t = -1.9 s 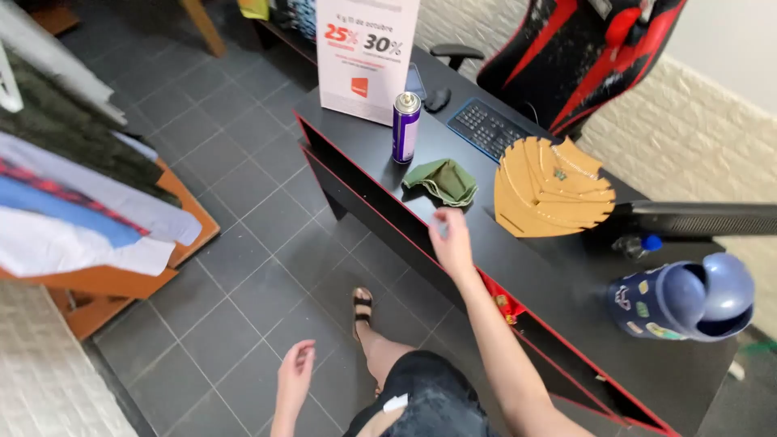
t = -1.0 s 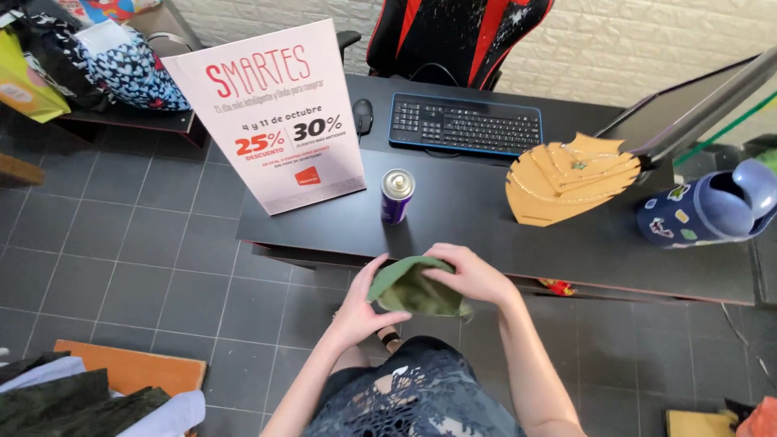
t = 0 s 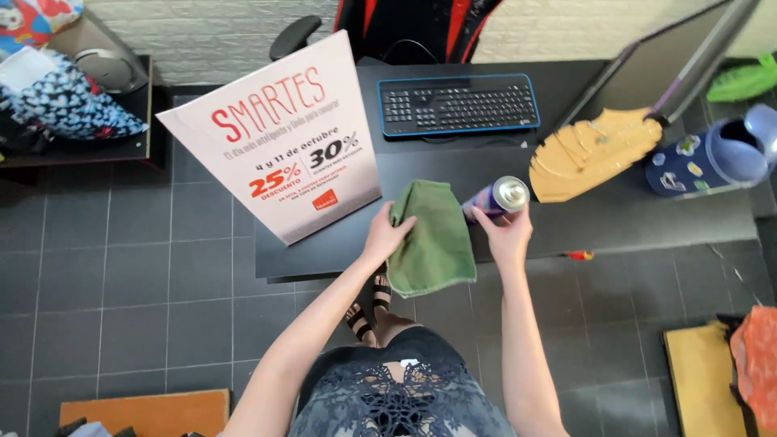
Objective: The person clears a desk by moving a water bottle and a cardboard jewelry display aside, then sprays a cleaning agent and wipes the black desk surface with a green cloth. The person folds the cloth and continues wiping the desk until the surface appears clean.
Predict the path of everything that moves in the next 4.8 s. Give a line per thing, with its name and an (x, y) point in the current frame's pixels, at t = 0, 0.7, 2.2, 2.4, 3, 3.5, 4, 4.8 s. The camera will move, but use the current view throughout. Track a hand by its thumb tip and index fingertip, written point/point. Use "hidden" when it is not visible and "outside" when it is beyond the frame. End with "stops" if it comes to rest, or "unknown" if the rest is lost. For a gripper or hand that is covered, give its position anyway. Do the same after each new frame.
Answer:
green cloth: (431, 238) (422, 222) stops
purple spray can: (495, 200) (497, 202) (507, 216) (508, 218) (501, 209) (496, 202) (489, 202) (489, 202)
white SMARTES discount sign: (285, 143) (292, 152) (319, 22) (320, 25) (321, 23) (328, 46) stops
left hand: (419, 218)/(404, 205) (275, 200)/(258, 184) (281, 39)/(284, 39) (286, 45)/(289, 42) (292, 46)/(289, 33) (291, 116)/(288, 105) (429, 275)/(434, 269) (600, 259)/(599, 258)
right hand: (472, 210)/(508, 189) (475, 217)/(509, 196) (487, 225)/(525, 213) (486, 226)/(522, 216) (479, 218)/(519, 204) (470, 217)/(507, 203) (585, 265)/(601, 243) (726, 168)/outside

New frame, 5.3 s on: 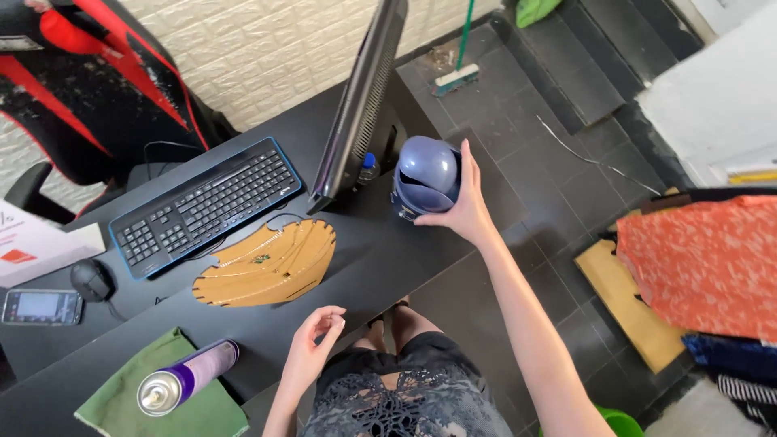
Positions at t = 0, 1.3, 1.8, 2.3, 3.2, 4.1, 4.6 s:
small blue swing-lid bin with stickers: (426, 180) (270, 87) (279, 111) (288, 114) stops
cardboard necklace display: (267, 263) (267, 263) (267, 263) (267, 263) (267, 263) (284, 257) (291, 255)
left hand: (341, 321)/(345, 315) (317, 345)/(315, 339) unknown
right hand: (416, 223)/(470, 141) (282, 104)/(244, 26) (293, 124)/(254, 66) (313, 127)/(265, 74) (261, 128)/(234, 122) (344, 213)/(314, 207) (321, 289)/(314, 251)

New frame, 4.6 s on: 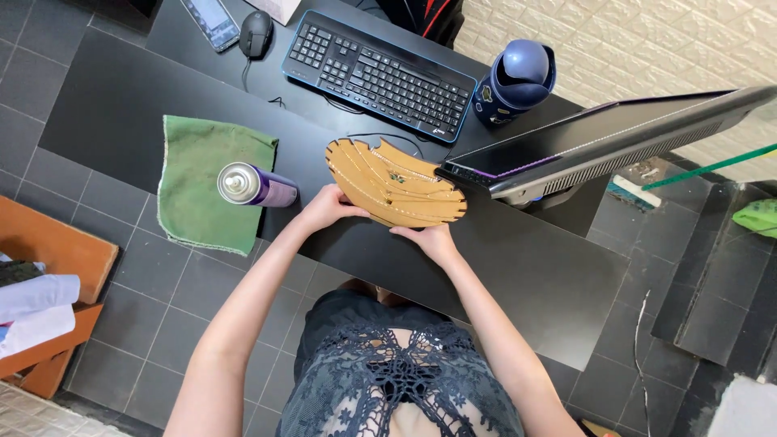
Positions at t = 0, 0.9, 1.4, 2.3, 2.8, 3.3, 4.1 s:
cardboard necklace display: (396, 183) (390, 166) (385, 93) outside (370, 30) (368, 48) (368, 47)
left hand: (370, 216)/(370, 200) (370, 198)/(372, 182) (361, 160)/(360, 141) (322, 50)/(328, 27) (339, 70)/(347, 52) (345, 80)/(348, 67) (347, 79)/(349, 68)
right hand: (386, 230)/(410, 198) (390, 215)/(403, 185) (388, 174)/(400, 133) (350, 65)/(366, 32) (360, 84)/(374, 63) (362, 92)/(375, 75) (366, 99)/(383, 74)

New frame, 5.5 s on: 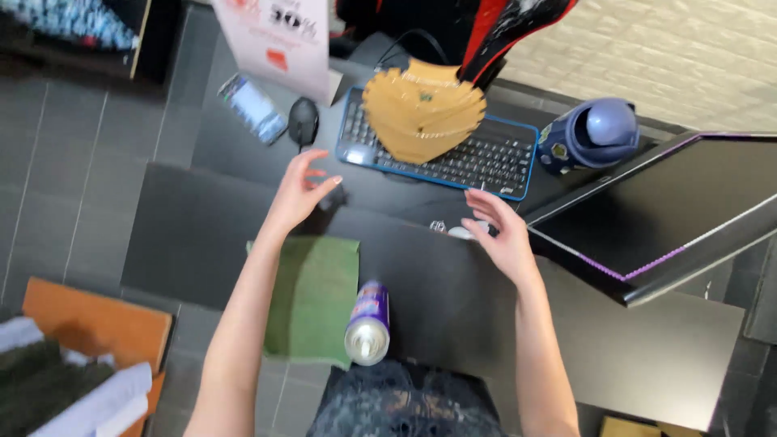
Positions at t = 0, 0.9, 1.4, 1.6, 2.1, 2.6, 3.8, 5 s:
green cloth: (311, 299) (315, 297) (387, 384) (407, 385) (429, 383) (449, 405) (392, 260) (265, 289)
purple spray can: (369, 322) (485, 330) (658, 394) (664, 400) (662, 393) (661, 401) stops
left hand: (340, 182)/(327, 154) (298, 304)/(284, 294) (373, 399)/(368, 361) (398, 398)/(398, 363) (421, 394)/(419, 354) (433, 408)/(412, 367) (309, 415)/(316, 406) (205, 399)/(213, 389)
right hand: (463, 224)/(469, 190) (452, 348)/(472, 327) (614, 380)/(660, 390) (623, 381)/(669, 395) (604, 374)/(666, 389) (493, 434)/(516, 391) (344, 258)/(392, 229) (237, 305)/(229, 275)

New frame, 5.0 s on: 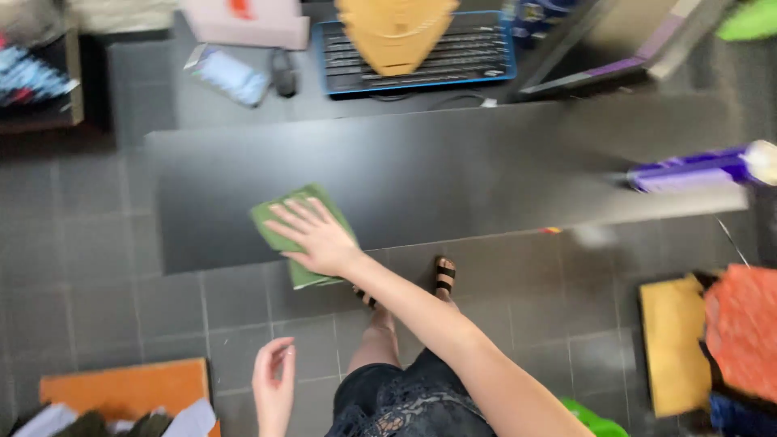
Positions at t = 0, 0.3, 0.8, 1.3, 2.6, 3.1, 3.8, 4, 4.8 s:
green cloth: (305, 233) (485, 213) (543, 218) (599, 163) (566, 179) (724, 180) (686, 156) (736, 201) (691, 251)
purple spray can: (702, 170) (702, 170) (694, 169) (637, 167) (540, 213) (529, 193) (525, 185) (526, 175) (519, 171)
left hand: (289, 352)/(291, 342) (486, 253)/(485, 235) (726, 189)/(719, 143) (669, 178)/(671, 141) (551, 206)/(538, 186) (542, 186)/(525, 172) (535, 182)/(520, 165) (536, 171)/(521, 156) (524, 189)/(501, 156)
right hand: (284, 255)/(266, 223) (455, 213)/(464, 180) (535, 228)/(544, 196) (569, 169)/(581, 137) (541, 199)/(546, 175) (702, 202)/(707, 166) (653, 155)/(663, 130) (763, 182)/(768, 165) (759, 255)/(744, 240)

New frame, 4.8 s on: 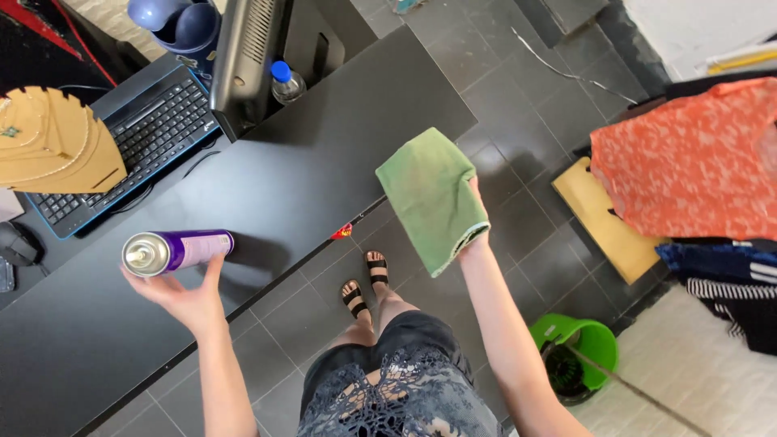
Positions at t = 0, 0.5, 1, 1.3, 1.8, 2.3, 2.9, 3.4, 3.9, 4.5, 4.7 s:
green cloth: (433, 198) (411, 256) (411, 249) (476, 239) (519, 253) (458, 260) (487, 258) (540, 270) (551, 234) stops
left hand: (218, 249)/(121, 262) (375, 270)/(377, 267) (430, 242)/(419, 249) (431, 236)/(421, 214) (457, 252)/(460, 235) (468, 239)/(468, 234) (379, 244)/(378, 236) (480, 269)/(488, 226) (523, 272)/(531, 262) (554, 266)/(543, 256) (543, 252)/(543, 254)
right hand: (476, 176)/(475, 159) (443, 245)/(442, 224) (445, 280)/(455, 256) (499, 236)/(497, 220) (588, 237)/(588, 225) (468, 277)/(479, 267) (611, 244)/(600, 244) (585, 237)/(574, 237) (587, 224)/(579, 220) (585, 227)/(581, 215) (578, 229)/(579, 213)

